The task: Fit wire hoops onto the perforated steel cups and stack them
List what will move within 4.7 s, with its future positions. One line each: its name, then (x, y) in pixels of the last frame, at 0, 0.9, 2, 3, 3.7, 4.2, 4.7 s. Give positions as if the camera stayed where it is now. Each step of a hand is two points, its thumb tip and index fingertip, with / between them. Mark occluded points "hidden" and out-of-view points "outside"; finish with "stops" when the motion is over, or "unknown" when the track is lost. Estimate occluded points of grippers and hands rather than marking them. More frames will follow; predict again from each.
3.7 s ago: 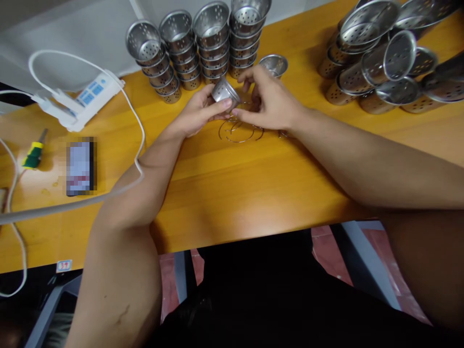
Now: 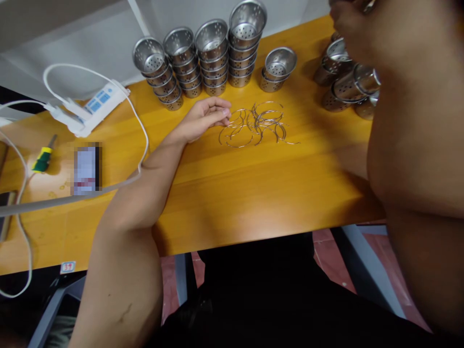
left hand: (233, 112)/(227, 108) (226, 108)/(225, 101) (229, 96)/(229, 104) (228, 98)/(230, 105) stops
right hand: (331, 17)/(326, 5) (217, 127)/(225, 121) (223, 116)/(238, 120) (223, 116)/(242, 119) (220, 115)/(239, 119) (217, 117)/(238, 119) (223, 114)/(245, 118)

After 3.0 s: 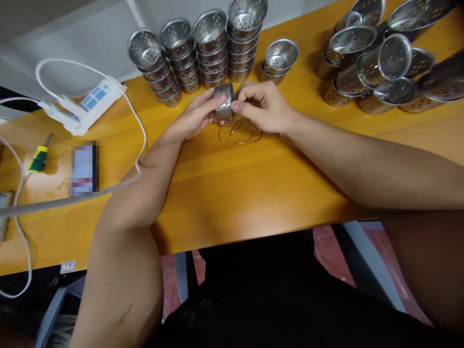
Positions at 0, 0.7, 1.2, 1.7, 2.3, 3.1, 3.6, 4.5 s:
perforated steel cup: (223, 102) (222, 101) (222, 100) (223, 101) (220, 95) (225, 100) (289, 22) (281, 45)
right hand: (222, 112)/(242, 114) (219, 111)/(238, 115) (216, 112)/(238, 115) (222, 109)/(245, 113) (224, 117)/(254, 115) (224, 127)/(227, 91) (269, 63)/(285, 10) (268, 67)/(282, 26)

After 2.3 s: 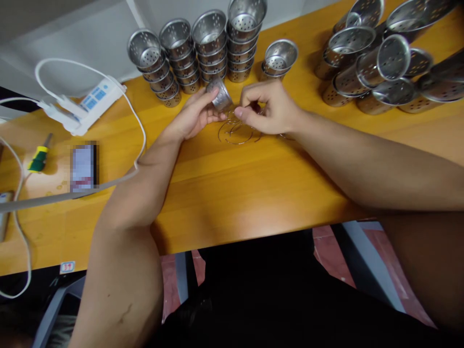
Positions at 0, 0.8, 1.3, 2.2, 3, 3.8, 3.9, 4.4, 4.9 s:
perforated steel cup: (220, 96) (224, 100) (288, 22) (280, 45) (280, 43) (280, 44) (281, 43) (280, 45) (278, 46)
left hand: (222, 86)/(223, 95) (227, 98)/(228, 96) (229, 94)/(225, 103) (230, 99)/(226, 104) (233, 104)/(227, 106) (232, 107)/(228, 106) (232, 106)/(228, 106) (234, 106)/(227, 107) (236, 109)/(227, 107)
right hand: (223, 117)/(254, 115) (224, 127)/(226, 92) (268, 64)/(285, 10) (267, 67)/(281, 26) (262, 73)/(263, 36) (258, 79)/(261, 36) (258, 80)/(261, 36) (258, 83)/(263, 38) (258, 84)/(260, 52)

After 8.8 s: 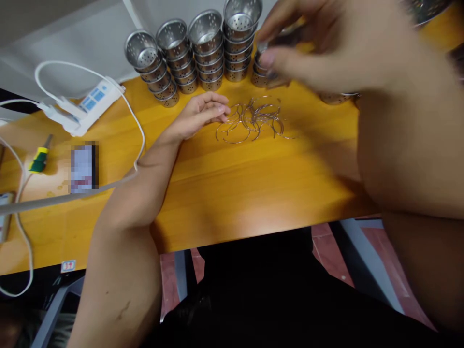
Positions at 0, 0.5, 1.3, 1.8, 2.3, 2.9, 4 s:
perforated steel cup: (284, 50) (213, 106) (215, 100) (220, 103) (219, 105) (206, 92) (287, 16)
left hand: (231, 109)/(224, 105) (229, 117)/(224, 104) (225, 122)/(225, 86) (230, 128)/(227, 90) (230, 127)/(230, 90) (218, 84)/(213, 87) (220, 85)/(221, 100)
right hand: (245, 84)/(239, 71) (202, 131)/(194, 106) (207, 119)/(206, 110) (210, 96)/(230, 107) (214, 83)/(242, 105) (217, 87)/(250, 104) (281, 58)/outside

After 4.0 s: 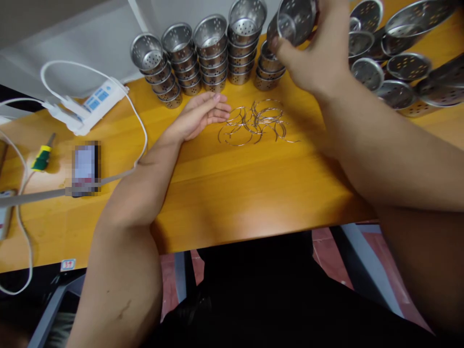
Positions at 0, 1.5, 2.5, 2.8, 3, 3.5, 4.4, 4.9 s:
perforated steel cup: (292, 22) (277, 28) stops
perforated steel cup: (358, 44) (358, 44) (333, 26) (322, 17) (313, 11) (215, 95) (221, 102) (220, 103)
left hand: (224, 88)/(225, 102) (228, 98)/(225, 103) (227, 100)/(225, 103) (228, 100)/(225, 103) (228, 100)/(225, 104) (230, 102)/(226, 98) (233, 102)/(230, 96) (234, 102)/(230, 94)
right hand: (285, 63)/outside (275, 72)/(297, 6) unknown

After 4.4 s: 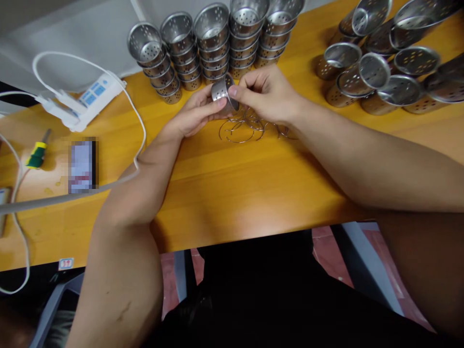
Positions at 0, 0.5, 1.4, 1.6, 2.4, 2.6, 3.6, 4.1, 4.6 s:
perforated steel cup: (224, 94) (224, 94) (218, 85) (219, 86) (223, 92) (237, 60) (300, 0) (283, 9) (285, 5)
left hand: (234, 97)/(230, 91) (235, 97)/(231, 89) (217, 68)/(228, 91) (220, 72)/(229, 91) (227, 87)/(229, 95) (227, 88)/(226, 97) (230, 98)/(226, 99) stops
right hand: (217, 88)/(246, 105) (220, 85)/(247, 105) (224, 106)/(242, 107) (226, 103)/(240, 101) (228, 111)/(231, 110) (245, 82)/(241, 86) (307, 30)/(305, 12) (293, 33)/(281, 8) (289, 16)/(279, 5)

